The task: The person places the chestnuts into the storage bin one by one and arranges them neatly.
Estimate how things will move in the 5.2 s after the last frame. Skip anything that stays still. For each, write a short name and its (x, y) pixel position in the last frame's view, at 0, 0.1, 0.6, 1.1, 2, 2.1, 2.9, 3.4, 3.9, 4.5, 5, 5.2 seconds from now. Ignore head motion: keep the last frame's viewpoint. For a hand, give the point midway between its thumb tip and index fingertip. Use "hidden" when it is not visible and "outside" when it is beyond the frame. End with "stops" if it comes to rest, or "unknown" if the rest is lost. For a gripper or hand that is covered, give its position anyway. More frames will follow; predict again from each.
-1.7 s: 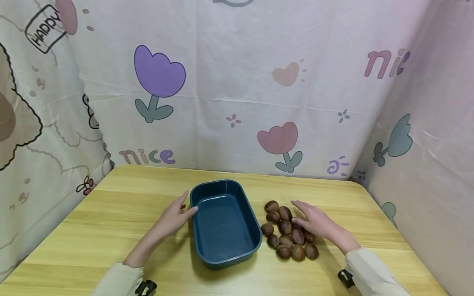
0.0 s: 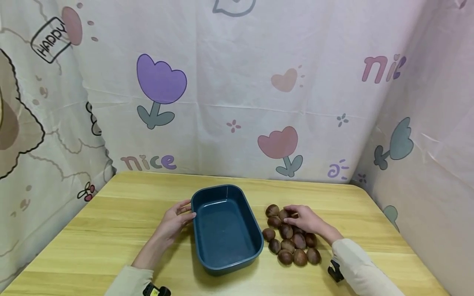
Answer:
brown chestnut: (285, 215) (285, 215) (283, 207) (268, 195) (228, 182) (224, 183) (202, 197) (200, 206) (200, 210) stops
right hand: (280, 216) (280, 217) (279, 207) (264, 194) (224, 182) (220, 183) (198, 197) (194, 207) (195, 211) (195, 208) (193, 194) (197, 188)

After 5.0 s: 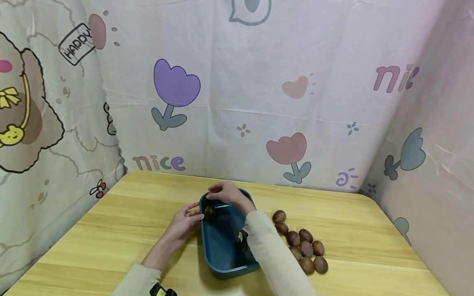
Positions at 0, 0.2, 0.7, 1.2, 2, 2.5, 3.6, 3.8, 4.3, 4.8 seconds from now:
brown chestnut: (279, 216) (279, 216) (279, 216) (279, 216) (279, 216) (279, 217) (278, 217) (277, 214) (271, 208) (260, 198)
right hand: (202, 195) (206, 189) (225, 190) (247, 193) (275, 213) (275, 218) (274, 217) (273, 215) (267, 208) (254, 199)

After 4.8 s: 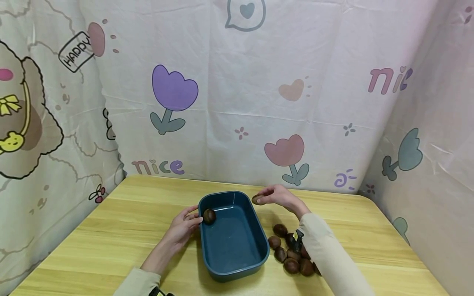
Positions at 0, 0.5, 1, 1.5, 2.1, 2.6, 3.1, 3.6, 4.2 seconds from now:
brown chestnut: (258, 199) (243, 192) (227, 194) (219, 199) (218, 207) (219, 209) stops
right hand: (253, 201) (237, 194) (222, 195) (214, 199) (214, 207) (215, 208) (215, 210) (216, 210) (216, 197)

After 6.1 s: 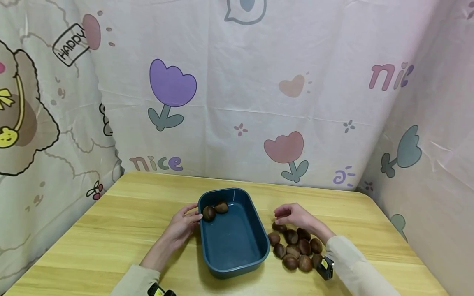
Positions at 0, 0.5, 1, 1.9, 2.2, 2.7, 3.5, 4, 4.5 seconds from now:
brown chestnut: (279, 227) (279, 226) (279, 226) (273, 217) (269, 214) (260, 206) (238, 201) (230, 201) (231, 202)
right hand: (271, 220) (273, 229) (273, 231) (268, 221) (263, 217) (253, 211) (230, 206) (223, 204) (224, 205)

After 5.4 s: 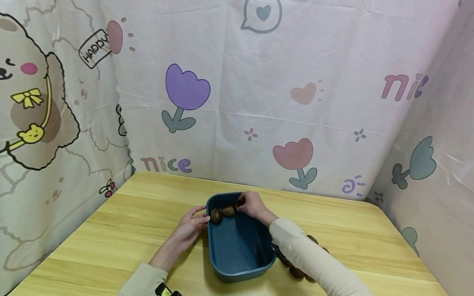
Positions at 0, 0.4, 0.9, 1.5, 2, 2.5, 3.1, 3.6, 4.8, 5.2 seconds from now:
brown chestnut: (311, 242) (311, 242) (311, 242) (311, 242) (311, 242) (311, 242) (311, 240) (311, 238) (296, 219) (281, 208)
right hand: (233, 207) (231, 206) (234, 205) (257, 214) (280, 226) (302, 236) (305, 241) (306, 240) (290, 220) (275, 210)

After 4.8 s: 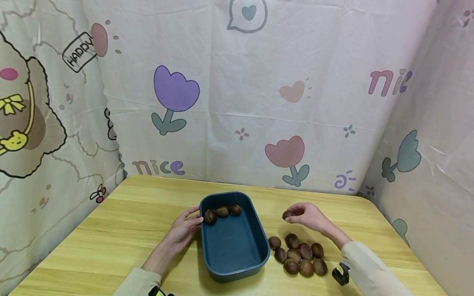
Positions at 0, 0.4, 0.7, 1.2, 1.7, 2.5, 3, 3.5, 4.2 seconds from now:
brown chestnut: (288, 216) (273, 206) (258, 201) (237, 198) (217, 212) (210, 222) (210, 225) stops
right hand: (283, 217) (268, 208) (251, 204) (228, 203) (210, 214) (204, 225) (205, 229) (205, 230) (207, 219)

